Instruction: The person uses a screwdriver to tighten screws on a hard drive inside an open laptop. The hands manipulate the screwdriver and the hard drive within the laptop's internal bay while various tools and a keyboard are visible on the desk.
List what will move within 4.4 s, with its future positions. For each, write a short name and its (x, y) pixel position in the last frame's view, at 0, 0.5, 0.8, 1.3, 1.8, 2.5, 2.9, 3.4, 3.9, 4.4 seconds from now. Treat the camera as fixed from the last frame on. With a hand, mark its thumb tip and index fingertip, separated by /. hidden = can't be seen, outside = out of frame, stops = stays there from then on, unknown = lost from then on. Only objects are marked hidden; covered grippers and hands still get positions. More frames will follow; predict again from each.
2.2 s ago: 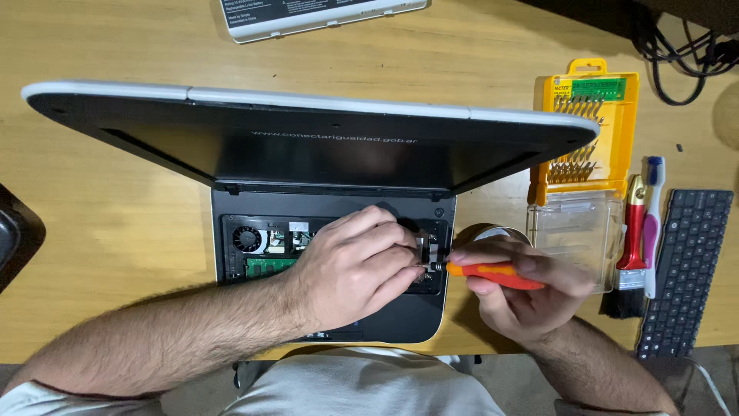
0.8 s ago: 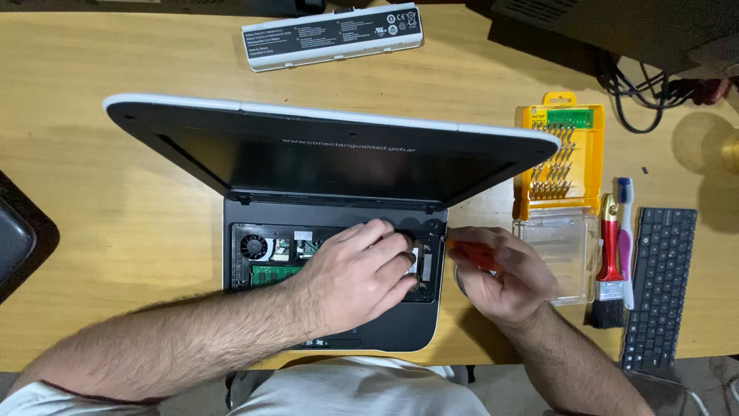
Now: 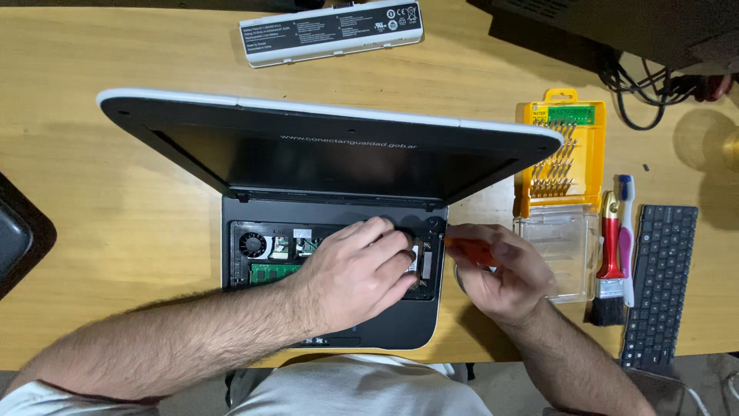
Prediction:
right hand: (449, 246)/(485, 248) (451, 244)/(489, 243) (455, 242)/(501, 242) (451, 244)/(495, 239) (452, 246)/(490, 240) (452, 242)/(494, 233) (447, 248)/(492, 240) (451, 247)/(496, 241) stops

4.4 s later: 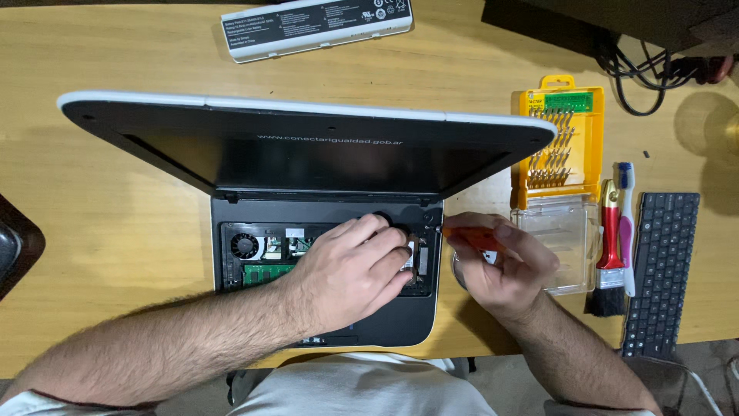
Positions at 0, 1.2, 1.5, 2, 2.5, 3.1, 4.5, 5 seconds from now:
red and orange screwdriver: (469, 236) (455, 239) (456, 241) (453, 241) (454, 247) (460, 246) (449, 240) (453, 236)
right hand: (450, 239)/(496, 234) (444, 243)/(451, 239) (455, 249)/(470, 245) (454, 252)/(471, 240) (452, 271)/(465, 244) (465, 271)/(482, 243) (449, 248)/(459, 241) (446, 245)/(450, 238)

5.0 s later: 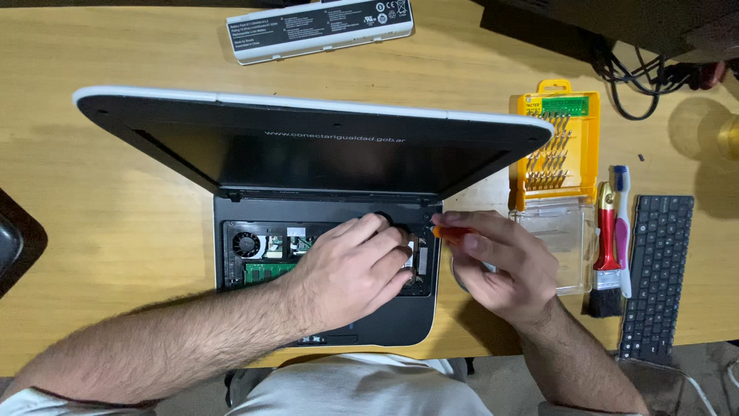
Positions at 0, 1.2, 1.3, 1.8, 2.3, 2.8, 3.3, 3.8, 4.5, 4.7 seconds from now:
red and orange screwdriver: (453, 235) (456, 237) (454, 237) (451, 243) (550, 241) (559, 291) (545, 281) (542, 276) (543, 279) (552, 280)
left hand: (413, 268)/(402, 258) (413, 271)/(399, 261) (413, 270)/(399, 262) (414, 270)/(397, 261) (414, 273)/(405, 256) (423, 266)/(415, 251) stops
right hand: (446, 243)/(450, 236) (450, 246)/(465, 227) (447, 244)/(457, 231) (454, 239)/(451, 232) (550, 230)/(597, 239) (543, 308)/(614, 327) (529, 283)/(598, 307) (526, 279)/(593, 303) (529, 282)/(595, 305) (544, 281)/(608, 308)

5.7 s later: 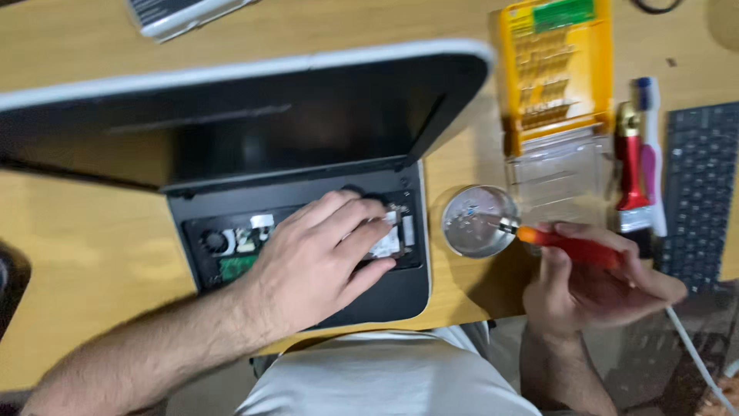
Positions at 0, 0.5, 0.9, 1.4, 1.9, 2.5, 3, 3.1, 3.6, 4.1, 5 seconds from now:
red and orange screwdriver: (554, 243) (463, 298) (456, 295) (446, 294) stops
left hand: (395, 260)/(385, 226) (381, 293)/(391, 289) (403, 302)/(398, 282) stops
right hand: (559, 242)/(624, 264) (458, 303)/(519, 325) (451, 297)/(500, 316) (439, 291)/(482, 315) (439, 289)/(479, 313) (432, 280)/(472, 306) (434, 283)/(477, 307) (438, 284)/(479, 312) (434, 282)/(480, 306) (437, 285)/(482, 310) (434, 283)/(475, 303)

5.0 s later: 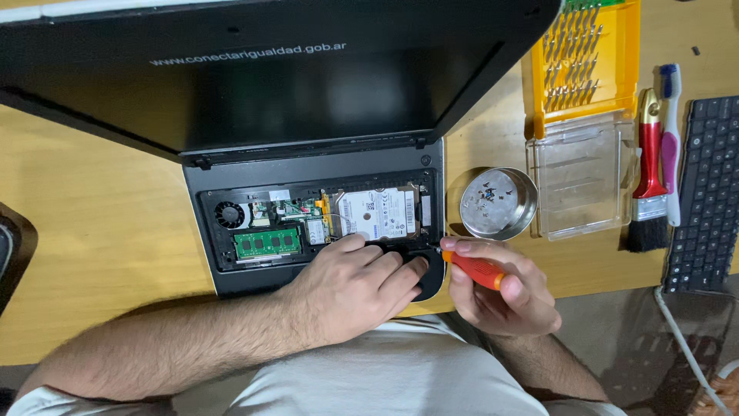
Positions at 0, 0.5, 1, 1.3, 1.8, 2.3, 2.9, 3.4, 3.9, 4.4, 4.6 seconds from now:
red and orange screwdriver: (469, 266) (467, 267) (467, 265) (466, 265) (467, 264) (469, 265) (472, 265) (496, 261) (487, 271) (492, 279) (489, 280)
left hand: (421, 285)/(418, 263) (420, 284)/(418, 263) (419, 284)/(418, 261) (419, 283)/(416, 262) (419, 284)/(417, 261) (420, 283)/(417, 262) (419, 283)/(417, 261) (413, 270)/(407, 248) (417, 265)/(403, 265) (416, 267)/(407, 254) (414, 274)/(404, 257)
right hand: (456, 262)/(507, 275) (457, 262)/(506, 280) (455, 260)/(507, 277) (454, 260)/(504, 275) (454, 258)/(502, 269) (458, 259)/(511, 276) (462, 263)/(518, 279) (486, 269)/(559, 265) (470, 275)/(546, 263) (550, 294)/(479, 266) (478, 283)/(538, 286)

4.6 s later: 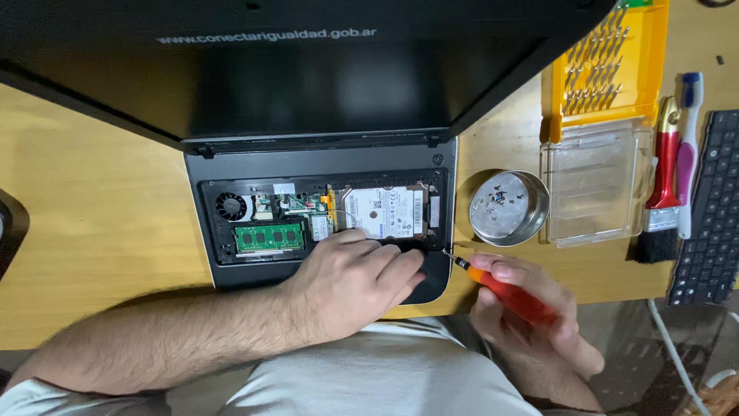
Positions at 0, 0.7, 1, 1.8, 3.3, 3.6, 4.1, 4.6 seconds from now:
red and orange screwdriver: (500, 288) (478, 280) (478, 280) (472, 279) (477, 273) stops
right hand: (488, 290)/(554, 297) (469, 276)/(525, 310) (468, 274)/(525, 305) (461, 271)/(511, 310) (461, 280)/(511, 296) (460, 277)/(510, 286) (467, 285)/(531, 304) (468, 284)/(525, 300)

